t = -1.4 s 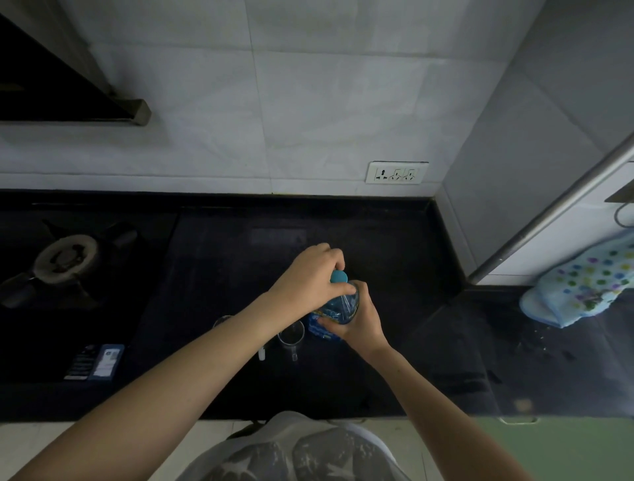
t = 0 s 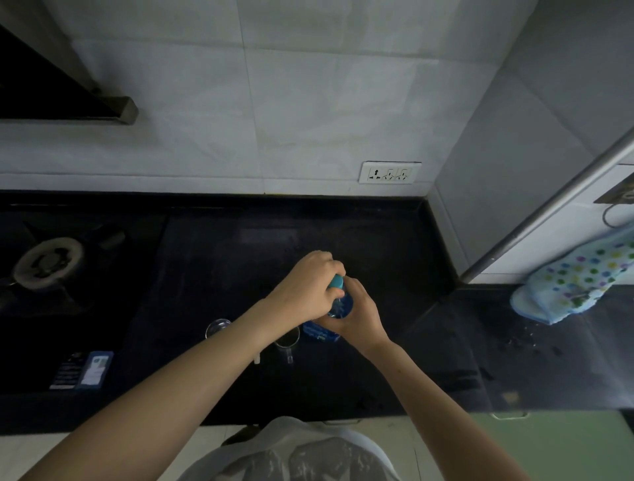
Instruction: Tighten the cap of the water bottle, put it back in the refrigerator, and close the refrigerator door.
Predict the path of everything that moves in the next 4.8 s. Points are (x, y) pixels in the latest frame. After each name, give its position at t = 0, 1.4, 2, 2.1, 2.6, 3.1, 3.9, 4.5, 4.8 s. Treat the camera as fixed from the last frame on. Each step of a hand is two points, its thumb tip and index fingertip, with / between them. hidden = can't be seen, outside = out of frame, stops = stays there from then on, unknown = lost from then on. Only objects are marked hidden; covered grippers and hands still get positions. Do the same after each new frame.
blue-labelled plastic water bottle: (333, 311) (331, 311) (325, 309) (326, 308) (360, 265) (381, 199) (229, 333) hidden hidden
light blue bottle cap: (337, 282) (335, 281) (330, 283) (332, 283) (380, 222) (417, 112) (194, 235) hidden hidden
left hand: (345, 288)/(347, 273) (347, 287)/(343, 270) (335, 291)/(343, 269) (334, 291)/(342, 268) (307, 254)/(311, 235) (364, 248)/(332, 203) (246, 370)/(205, 341) outside unknown
right hand: (314, 314)/(328, 280) (314, 315)/(326, 280) (311, 323)/(324, 279) (313, 322)/(324, 277) (349, 273)/(369, 230) (377, 204)/(394, 152) (215, 343)/(211, 286) unknown

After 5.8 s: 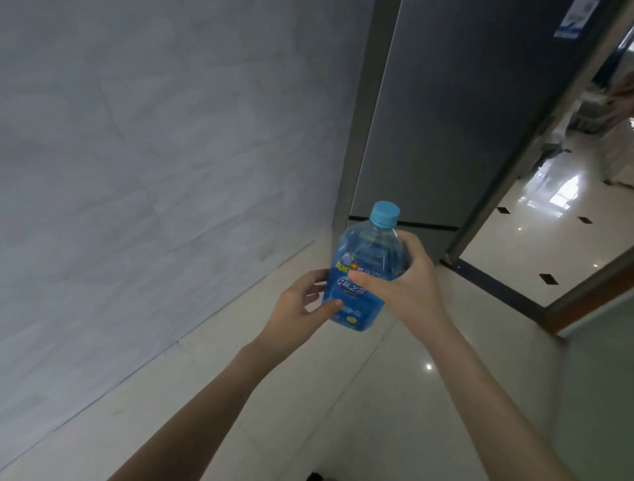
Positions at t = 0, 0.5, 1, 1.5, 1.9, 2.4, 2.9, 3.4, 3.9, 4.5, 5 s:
blue-labelled plastic water bottle: (365, 271) (340, 182) (349, 110) (391, 90) (410, 58) (412, 44) (409, 52) (413, 58) (423, 57) (456, 58) (491, 78)
light blue bottle cap: (384, 213) (354, 143) (370, 74) (409, 55) (432, 15) outside (436, 8) (443, 12) (453, 9) (488, 2) (535, 15)
grey upper refrigerator door: (461, 104) (461, 104) (461, 104) (461, 104) (461, 104) (482, 29) (477, 61) (472, 71) (464, 78) (472, 83) (482, 101)
left hand: (338, 299)/(335, 274) (322, 203)/(320, 190) (333, 127)/(335, 120) (374, 109)/(376, 100) (393, 75)/(396, 66) (395, 52)/(386, 42) (399, 57)/(390, 50) (398, 57)/(388, 47) (398, 57)/(388, 49) (417, 70)/(403, 59) (452, 90)/(434, 74)
right hand: (350, 277)/(380, 235) (329, 182)/(350, 157) (338, 104)/(361, 87) (381, 84)/(400, 68) (401, 51)/(421, 40) (408, 35)/(427, 27) (404, 42)/(427, 36) (409, 46)/(433, 42) (418, 42)/(444, 41) (451, 42)/(478, 36) (486, 58)/(523, 50)

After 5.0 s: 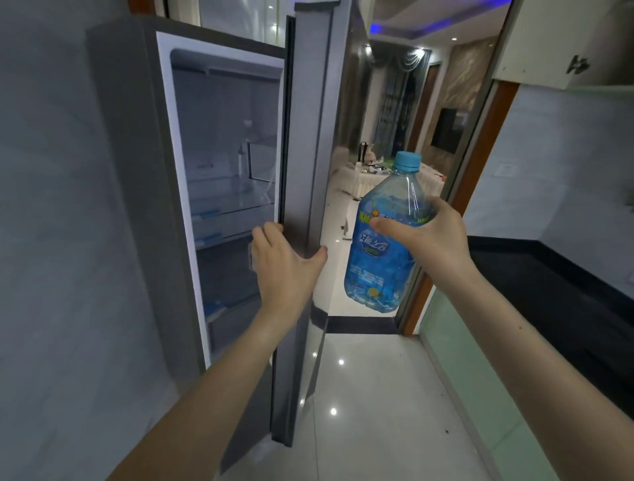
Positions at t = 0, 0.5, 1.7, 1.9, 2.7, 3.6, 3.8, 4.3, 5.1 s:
blue-labelled plastic water bottle: (386, 237) (426, 252) (489, 264) (480, 263) (504, 259) (550, 229) (549, 227) (551, 227) (538, 219)
light blue bottle cap: (407, 162) (455, 174) (528, 191) (521, 194) (547, 204) (577, 183) (575, 181) (576, 184) (562, 175)
grey upper refrigerator door: (317, 213) (349, 219) (385, 226) (385, 220) (396, 205) (413, 199) (412, 197) (411, 196) (423, 196)
left hand: (325, 247)/(286, 230) (372, 263)/(337, 242) (395, 284)/(397, 264) (389, 286)/(395, 271) (443, 281)/(430, 273) (493, 255)/(481, 251) (496, 249)/(483, 248) (494, 237)/(485, 238) (491, 218)/(491, 218)
right hand: (372, 217)/(402, 197) (416, 230)/(447, 210) (473, 245)/(509, 233) (464, 244)/(501, 237) (491, 239)/(532, 241) (540, 218)/(564, 211) (539, 215)/(561, 208) (542, 215)/(563, 210) (531, 207)/(552, 200)

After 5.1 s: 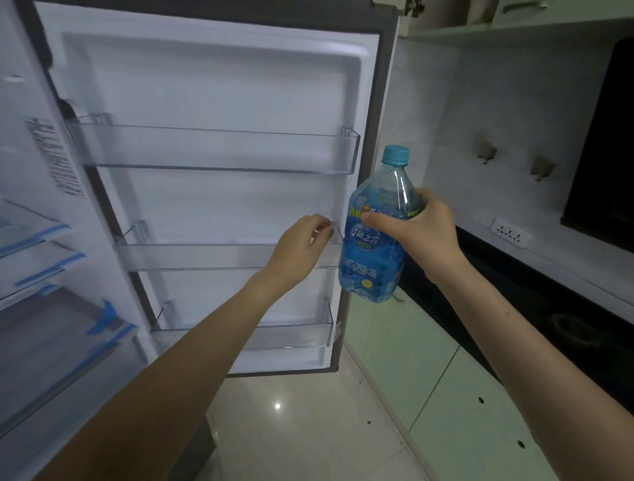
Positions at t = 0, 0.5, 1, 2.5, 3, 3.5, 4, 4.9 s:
blue-labelled plastic water bottle: (378, 229) (288, 242) (89, 255) outside outside outside stops
light blue bottle cap: (395, 155) (283, 167) (16, 171) outside outside outside outside hidden
left hand: (327, 228)/(330, 226) (261, 251)/(266, 240) (38, 273)/(53, 263) outside outside outside outside (112, 410)/(115, 403)
right hand: (363, 214)/(392, 194) (264, 233)/(292, 208) (29, 250)/(76, 218) outside outside outside outside (174, 401)/(187, 377)

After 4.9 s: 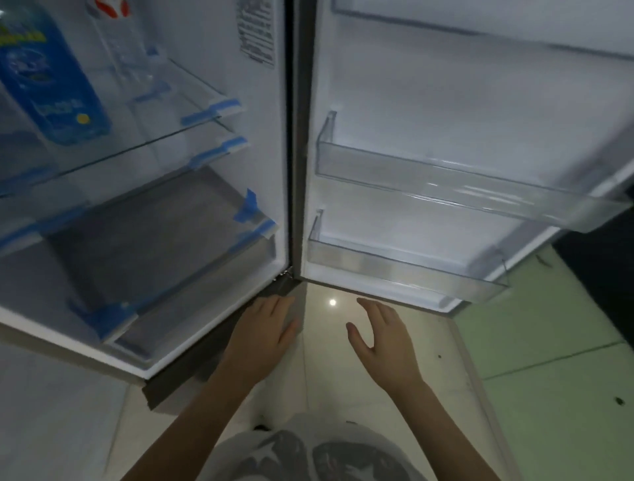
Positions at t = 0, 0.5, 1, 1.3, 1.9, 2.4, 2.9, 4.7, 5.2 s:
grey upper refrigerator door: (456, 124) (456, 124) (456, 124) (472, 123) (485, 141) (491, 169) (449, 219) (335, 364) (214, 335)
left hand: (299, 318)/(290, 305) (481, 318)/(463, 302) (514, 284)/(501, 264) (509, 285)/(497, 279) (489, 306)/(487, 308) (476, 341)/(470, 343) (412, 397)/(406, 397) (225, 453)/(216, 464) (167, 428)/(171, 422)
right hand: (348, 324)/(356, 302) (518, 341)/(519, 323) (587, 249)/(583, 237) (579, 220)/(571, 210) (578, 252)/(574, 238) (578, 301)/(584, 286) (547, 393)/(567, 380) outside outside

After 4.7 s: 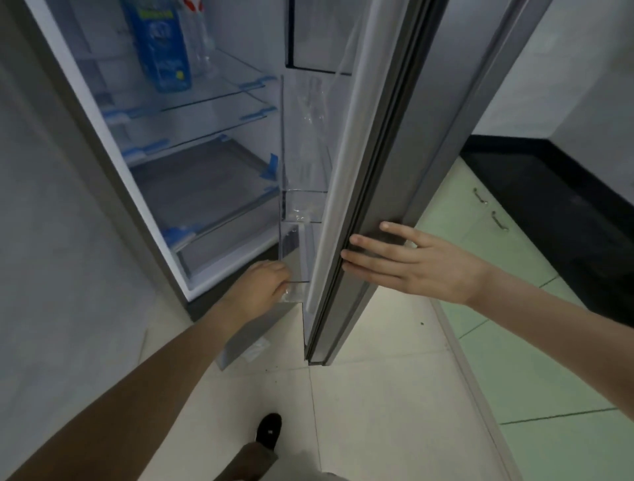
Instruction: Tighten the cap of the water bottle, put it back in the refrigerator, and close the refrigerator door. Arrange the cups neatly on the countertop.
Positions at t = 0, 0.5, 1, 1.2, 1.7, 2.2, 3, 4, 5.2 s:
grey upper refrigerator door: (376, 149) (324, 139) (253, 120) (245, 114) (166, 94) (181, 84) (93, 54) (128, 93) hidden
left hand: (285, 284)/(280, 289) (245, 270)/(244, 272) (197, 251)/(203, 252) (183, 251)/(193, 246) (49, 154)/(26, 113) (79, 154)/(55, 109) (80, 156)/(55, 111) (54, 178)/(65, 167) outside
right hand: (384, 248)/(349, 246) (332, 236)/(282, 238) (264, 224)/(207, 224) (258, 220)/(193, 211) (194, 206)/(167, 201) (216, 207)/(156, 197) (83, 157)/(105, 160) (84, 212)/(84, 197) outside

